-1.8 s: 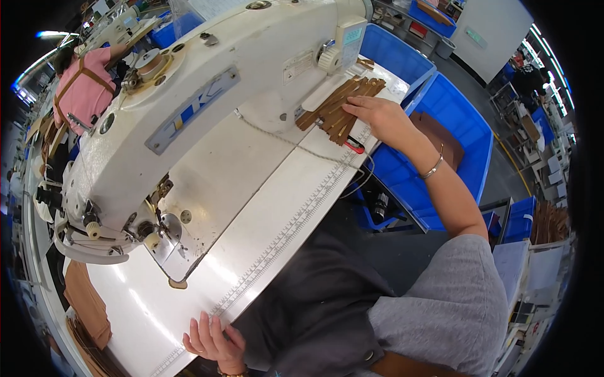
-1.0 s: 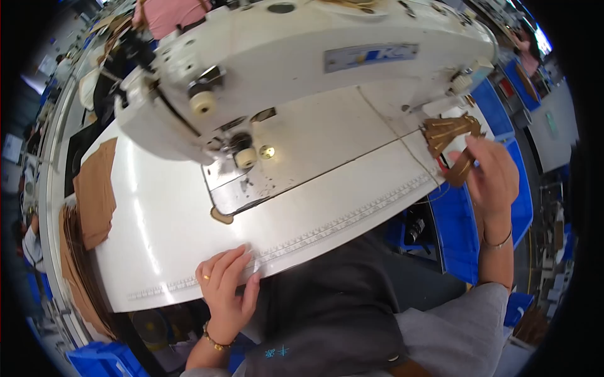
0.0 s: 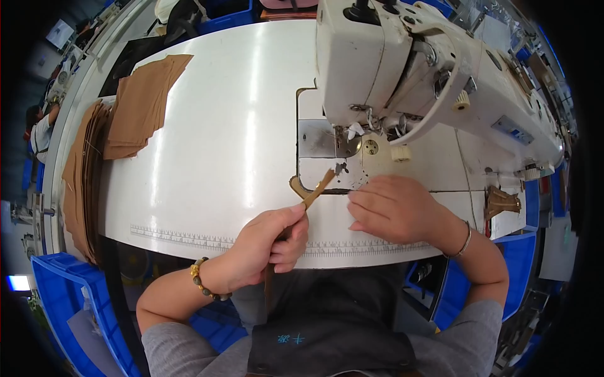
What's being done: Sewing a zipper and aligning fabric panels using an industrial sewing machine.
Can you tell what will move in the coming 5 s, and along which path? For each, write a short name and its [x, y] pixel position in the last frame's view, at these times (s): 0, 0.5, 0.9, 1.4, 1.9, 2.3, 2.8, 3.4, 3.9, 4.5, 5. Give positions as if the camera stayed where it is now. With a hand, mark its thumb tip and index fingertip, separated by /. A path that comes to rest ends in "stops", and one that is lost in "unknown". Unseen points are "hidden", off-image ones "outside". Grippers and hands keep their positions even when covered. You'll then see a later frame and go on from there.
brown zipper with gold teeth: [288, 226] [329, 239] [339, 243] [347, 237] [345, 234] [343, 232] [348, 233] [382, 232] [377, 218] [380, 215] [378, 205]
small brown fabric panel: [142, 102] [142, 102] [142, 102] [142, 102] [142, 102] [143, 99] [200, 129] [352, 226] [355, 219] [359, 216] [358, 208]
left hand: [302, 205]/[292, 237] [328, 190]/[312, 190] [314, 139]/[304, 138] [313, 155]/[328, 132] [246, 134]/[246, 114] [142, 119]/[139, 124] [177, 145]/[184, 126] [314, 224]/[311, 213] [314, 192]/[329, 168] [328, 191]/[339, 157] [326, 181]/[337, 151]
right hand: [357, 231]/[347, 199] [366, 221]/[353, 210] [361, 221]/[355, 216] [352, 211]/[350, 205] [347, 206]/[346, 200] [349, 207]/[346, 199] [349, 205]/[345, 195] [366, 194]/[350, 178] [364, 191]/[349, 167] [365, 179]/[354, 162] [364, 167]/[350, 149]

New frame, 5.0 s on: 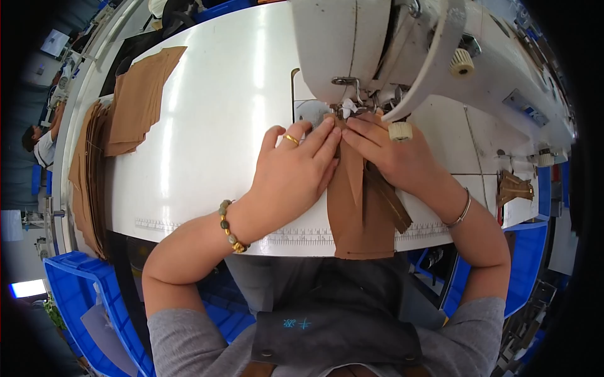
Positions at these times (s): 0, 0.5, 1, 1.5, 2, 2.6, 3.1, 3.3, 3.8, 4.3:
brown zipper with gold teeth: [382, 188] [365, 269] [355, 279] [353, 192] [350, 190] [349, 191] [348, 192] [348, 192] [353, 189] [353, 187]
small brown fabric panel: [360, 193] [363, 187] [368, 186] [369, 195] [366, 192] [365, 190] [365, 193] [365, 193] [371, 192] [373, 192]
left hand: [327, 164]/[337, 132] [318, 265]/[333, 251] [339, 190]/[341, 138] [329, 203]/[335, 153] [333, 205]/[335, 142] [333, 207]/[333, 143] [333, 203]/[332, 140] [334, 203]/[333, 141] [340, 199]/[338, 135] [335, 200]/[343, 142]
right hand: [366, 148]/[350, 130] [361, 266]/[351, 247] [365, 268]/[353, 250] [360, 171]/[349, 153] [356, 166]/[348, 147] [356, 171]/[347, 148] [355, 176]/[344, 151] [356, 177]/[344, 152] [360, 173]/[350, 148] [362, 171]/[353, 145]

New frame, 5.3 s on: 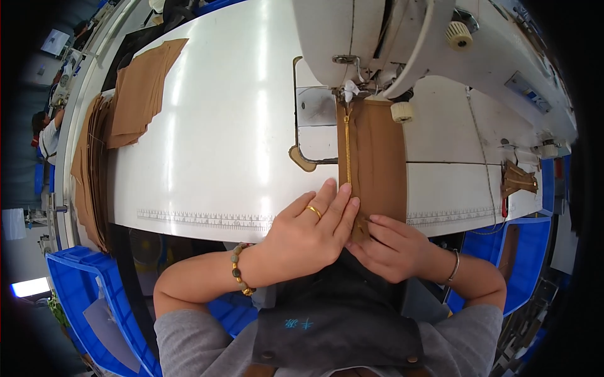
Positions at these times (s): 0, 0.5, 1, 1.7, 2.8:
large notched brown fabric panel: hidden hidden hidden [83, 165] [225, 194]
left hand: [334, 227]/[351, 197] [338, 237]/[352, 211] [337, 242]/[351, 225] [88, 176]/[84, 179] [251, 245]/[263, 183]
right hand: [361, 251]/[353, 243] [359, 198]/[368, 171] [349, 201]/[344, 136] [362, 209]/[353, 131] [353, 210]/[347, 133]

